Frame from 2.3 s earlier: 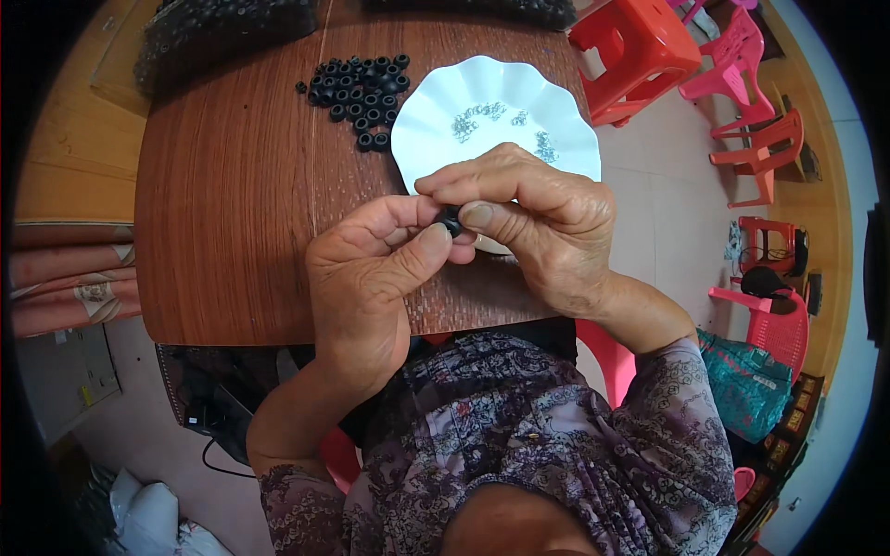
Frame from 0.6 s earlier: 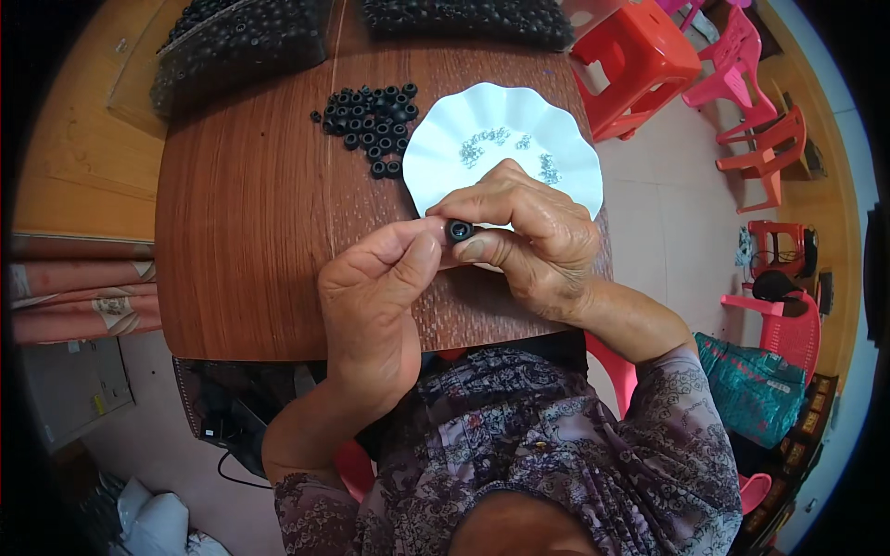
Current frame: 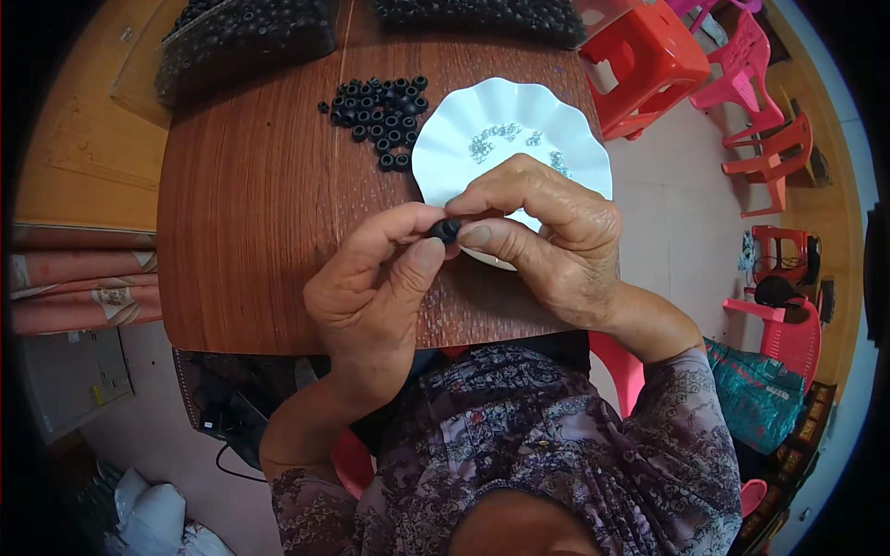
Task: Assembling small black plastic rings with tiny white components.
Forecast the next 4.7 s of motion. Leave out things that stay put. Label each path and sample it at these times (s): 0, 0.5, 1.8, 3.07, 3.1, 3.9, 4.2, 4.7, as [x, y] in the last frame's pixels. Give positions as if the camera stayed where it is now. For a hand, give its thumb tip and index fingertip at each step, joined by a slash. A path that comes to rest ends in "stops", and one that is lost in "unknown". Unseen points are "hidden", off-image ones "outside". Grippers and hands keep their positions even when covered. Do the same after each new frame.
black plastic ring: [338, 117] [338, 117] [338, 117] [339, 126] [337, 128] [360, 172] [425, 231] [451, 246]
left hand: [431, 246]/[435, 211] [427, 248]/[428, 220] [412, 219]/[423, 210] [321, 133]/[334, 107] [323, 136]/[335, 111] [348, 173]/[353, 153] [408, 225]/[414, 195] [444, 245]/[447, 218]
right hand: [471, 232]/[456, 203] [462, 248]/[458, 230] [433, 245]/[435, 199] [515, 189]/[511, 164] [517, 190]/[513, 167] [497, 212]/[489, 193] [447, 245]/[444, 209] [469, 251]/[461, 220]

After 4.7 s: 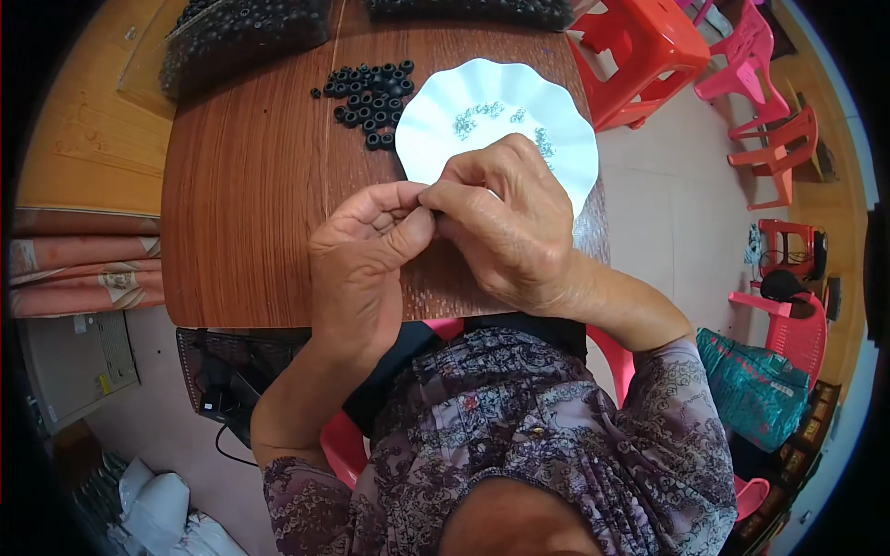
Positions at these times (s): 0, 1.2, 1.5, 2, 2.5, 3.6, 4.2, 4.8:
black plastic ring: [432, 215] [408, 226] [404, 229] [409, 211] [401, 209] [321, 183] [421, 200] [449, 219]
small black plastic plug: [316, 93] [316, 93] [316, 93] [316, 93] [316, 93] hidden [429, 191] [463, 212]
tiny silvery-white component: hidden hidden hidden [412, 210] hidden [315, 182] [422, 200] hidden
left hand: [423, 213]/[428, 189] [401, 227]/[410, 219] [397, 228]/[406, 218] [396, 214]/[405, 198] [394, 220]/[394, 196] [307, 191]/[315, 175] [407, 211]/[412, 183] [445, 234]/[438, 198]
right hand: [450, 221]/[437, 187] [502, 130]/[492, 113] [491, 139]/[489, 131] [434, 206]/[432, 189] [417, 219]/[422, 194] [318, 101]/[306, 102] [437, 191]/[430, 176] [471, 222]/[467, 199]

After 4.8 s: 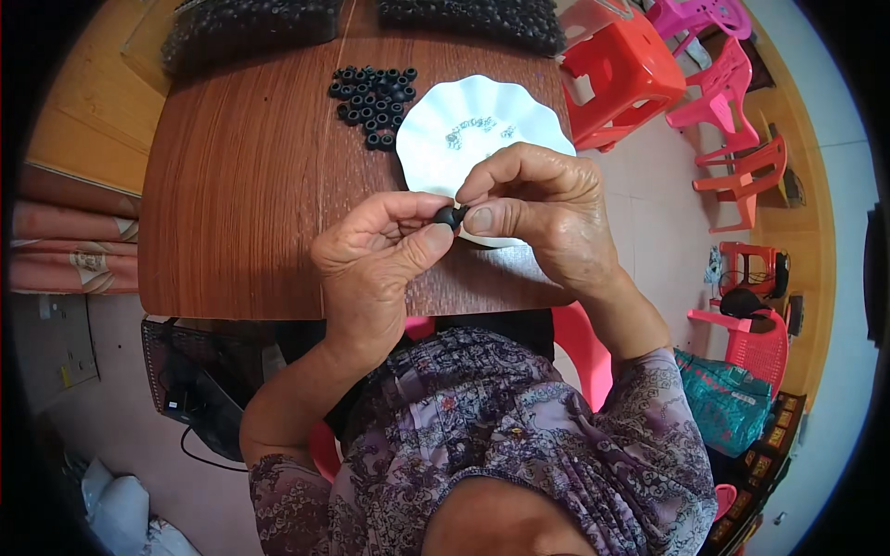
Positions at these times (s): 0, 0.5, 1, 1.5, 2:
black plastic ring: [446, 218] [436, 222] [434, 232] [423, 217] hidden
left hand: [443, 231]/[439, 198] [427, 227]/[431, 207] [424, 232]/[431, 215] [412, 212]/[419, 203] [241, 8]/[239, 10]
right hand: [468, 222]/[467, 201] [450, 236]/[457, 201] [441, 236]/[449, 211] [428, 228]/[432, 198] [487, 164]/[491, 137]

